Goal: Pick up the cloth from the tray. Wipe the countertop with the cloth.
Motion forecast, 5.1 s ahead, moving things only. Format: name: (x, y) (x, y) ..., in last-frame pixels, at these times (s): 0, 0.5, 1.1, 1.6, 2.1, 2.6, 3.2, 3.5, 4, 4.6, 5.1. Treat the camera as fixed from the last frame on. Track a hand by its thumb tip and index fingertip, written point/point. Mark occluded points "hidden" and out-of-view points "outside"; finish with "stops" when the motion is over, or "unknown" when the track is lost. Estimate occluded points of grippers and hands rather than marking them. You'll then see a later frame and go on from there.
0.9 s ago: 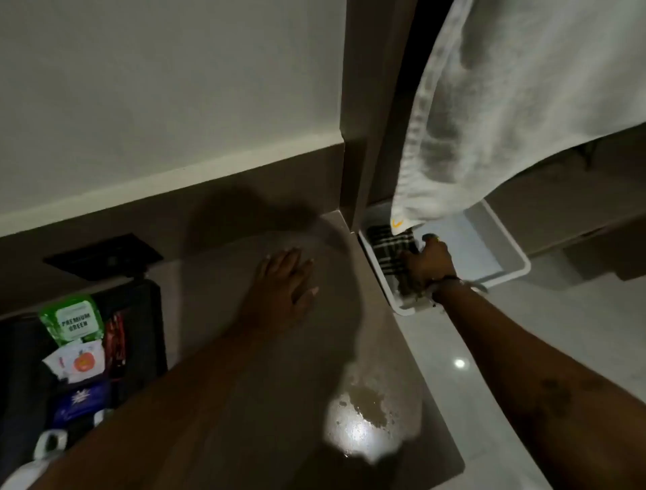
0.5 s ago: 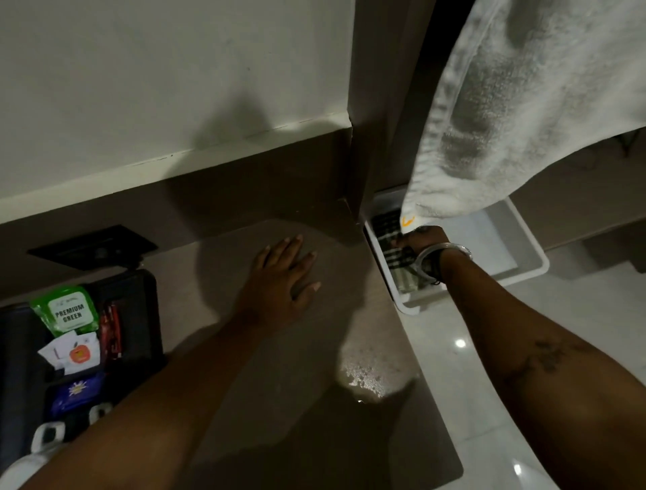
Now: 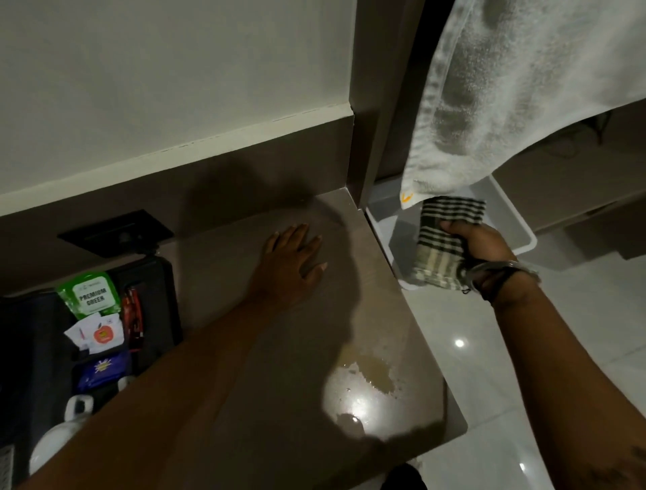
black and white checkered cloth: (444, 242) (395, 357) (367, 373) (303, 416) (303, 424) (362, 383) (321, 436) (330, 365) (289, 465) (332, 421) (323, 410)
left hand: (321, 263)/(317, 237) (277, 326)/(266, 309) (263, 478)/(249, 429) (263, 476)/(249, 420) outside/(226, 431) outside/(217, 456) outside/(216, 454) outside/(218, 455) outside/(214, 454) outside/(210, 450) outside/(215, 450)
right hand: (441, 229)/(438, 225) (380, 388)/(399, 372) (350, 390)/(367, 348) (317, 447)/(313, 399) (267, 445)/(272, 392) (315, 383)/(328, 338) (313, 485)/(283, 455) (310, 377)/(304, 339) (270, 484)/(272, 432) (314, 427)/(324, 381) (290, 440)/(302, 385)

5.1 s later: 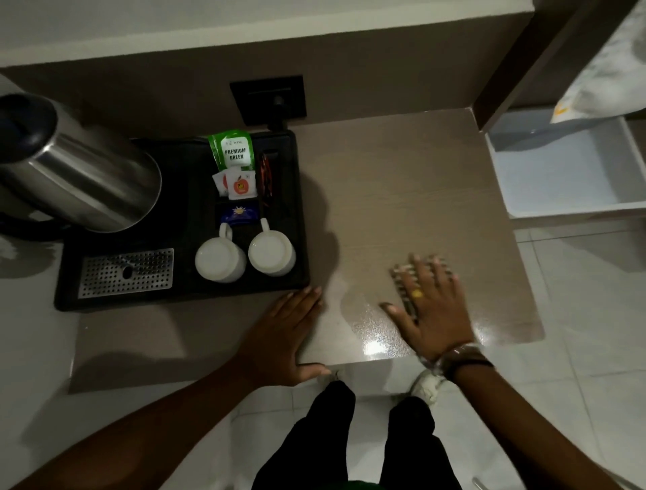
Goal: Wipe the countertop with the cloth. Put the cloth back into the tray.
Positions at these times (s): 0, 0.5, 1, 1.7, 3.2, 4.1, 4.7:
black and white checkered cloth: (424, 288) (386, 255) (416, 210) (370, 222) (422, 281) (449, 301) (576, 238)
left hand: (329, 367)/(320, 300) (330, 361)/(330, 307) (330, 361)/(331, 312) (328, 361)/(331, 312) (325, 362)/(329, 317) (344, 345)/(343, 307) (497, 197)/(485, 165)
right hand: (387, 306)/(399, 271) (352, 275)/(363, 241) (379, 210)/(395, 186) (345, 242)/(355, 211) (391, 296)/(392, 261) (462, 328)/(459, 291) (583, 212)/(563, 204)

